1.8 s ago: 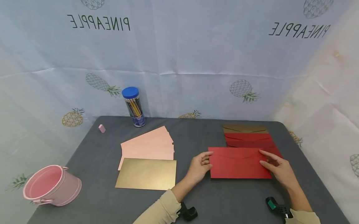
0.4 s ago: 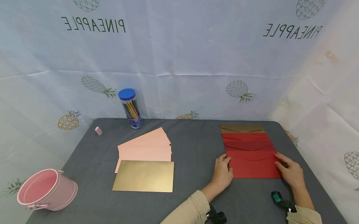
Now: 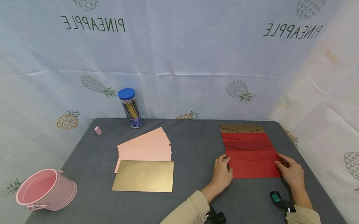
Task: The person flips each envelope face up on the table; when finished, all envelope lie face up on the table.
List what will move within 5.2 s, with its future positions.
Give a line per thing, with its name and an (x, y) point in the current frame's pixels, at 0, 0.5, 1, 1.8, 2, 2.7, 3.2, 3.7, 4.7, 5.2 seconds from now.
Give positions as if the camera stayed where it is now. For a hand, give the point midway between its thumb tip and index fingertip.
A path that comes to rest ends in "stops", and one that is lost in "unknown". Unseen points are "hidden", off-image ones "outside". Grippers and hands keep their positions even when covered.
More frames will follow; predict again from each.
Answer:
gold envelope: (145, 176) (145, 176) (145, 176) (145, 176) (145, 176) (144, 176) (144, 174) (150, 171) (171, 146) (181, 128)
left hand: (232, 165) (232, 165) (228, 161) (154, 163) (140, 165) (115, 169) (115, 168) (121, 167) (139, 142) (189, 137)
right hand: (282, 160) (282, 160) (284, 155) (209, 167) (189, 176) (171, 176) (172, 172) (176, 166) (198, 144) (192, 142)

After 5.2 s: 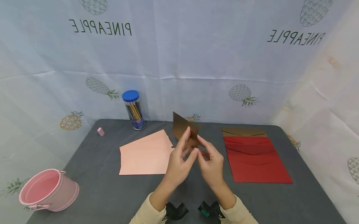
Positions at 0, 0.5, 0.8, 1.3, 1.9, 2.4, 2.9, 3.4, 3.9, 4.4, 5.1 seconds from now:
gold envelope: (186, 131) (200, 142) (198, 142) (198, 146) (200, 143) (199, 134) stops
left hand: (193, 140) (182, 138) (175, 136) (174, 141) (179, 138) (181, 130) (180, 131) (180, 131) (165, 132) (131, 151) (123, 153)
right hand: (196, 144) (197, 144) (221, 134) (222, 140) (221, 137) (218, 130) (217, 131) (217, 132) (215, 134) (189, 154) (174, 160)

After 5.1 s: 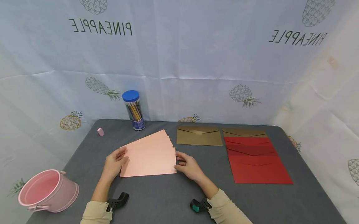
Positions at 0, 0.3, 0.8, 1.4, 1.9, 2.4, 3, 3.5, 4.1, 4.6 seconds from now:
pink envelope: (149, 162) (151, 159) (154, 159) (160, 152) (165, 132) (179, 138) (187, 140) (187, 142) (194, 154) (200, 148)
left hand: (124, 153) (123, 151) (127, 152) (129, 147) (185, 148) (174, 142) (164, 140) (159, 140) (168, 150) (177, 143)
right hand: (174, 160) (177, 156) (178, 157) (184, 151) (184, 142) (175, 151) (196, 139) (212, 135) (216, 148) (222, 144)

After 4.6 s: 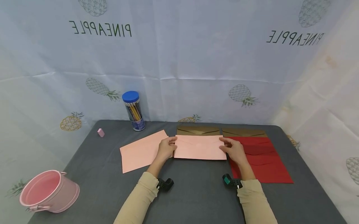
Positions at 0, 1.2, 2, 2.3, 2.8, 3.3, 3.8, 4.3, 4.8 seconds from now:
pink envelope: (147, 154) (147, 154) (147, 154) (147, 154) (147, 154) (146, 154) (144, 153) (148, 152) (155, 140)
left hand: (177, 143) (173, 145) (167, 139) (146, 143) (117, 148) (118, 151) (114, 150) (119, 148) (125, 138)
right hand: (221, 144) (218, 140) (214, 139) (198, 144) (174, 152) (169, 151) (168, 150) (172, 148) (180, 139)

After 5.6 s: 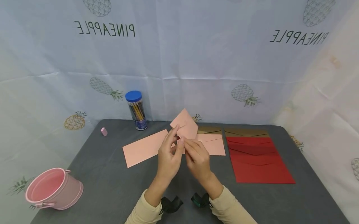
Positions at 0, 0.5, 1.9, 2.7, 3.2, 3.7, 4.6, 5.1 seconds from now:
pink envelope: (184, 127) (190, 137) (198, 153) (200, 153) stops
left hand: (181, 134) (172, 135) (173, 147) (180, 149) (180, 150) (179, 148) (151, 142) (120, 145)
right hand: (183, 145) (190, 144) (219, 149) (223, 149) (222, 150) (222, 148) (195, 147) (175, 142)

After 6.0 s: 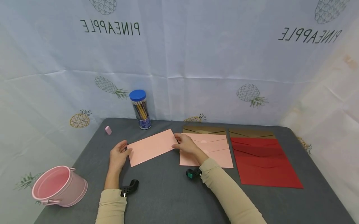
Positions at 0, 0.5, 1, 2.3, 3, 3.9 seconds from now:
pink envelope: (152, 147) (151, 146) (153, 145) (194, 129) (193, 143) (206, 164)
left hand: (126, 146) (123, 146) (126, 143) (172, 131) (167, 137) (181, 157)
right hand: (172, 140) (174, 139) (177, 139) (196, 142) (219, 137) (230, 161)

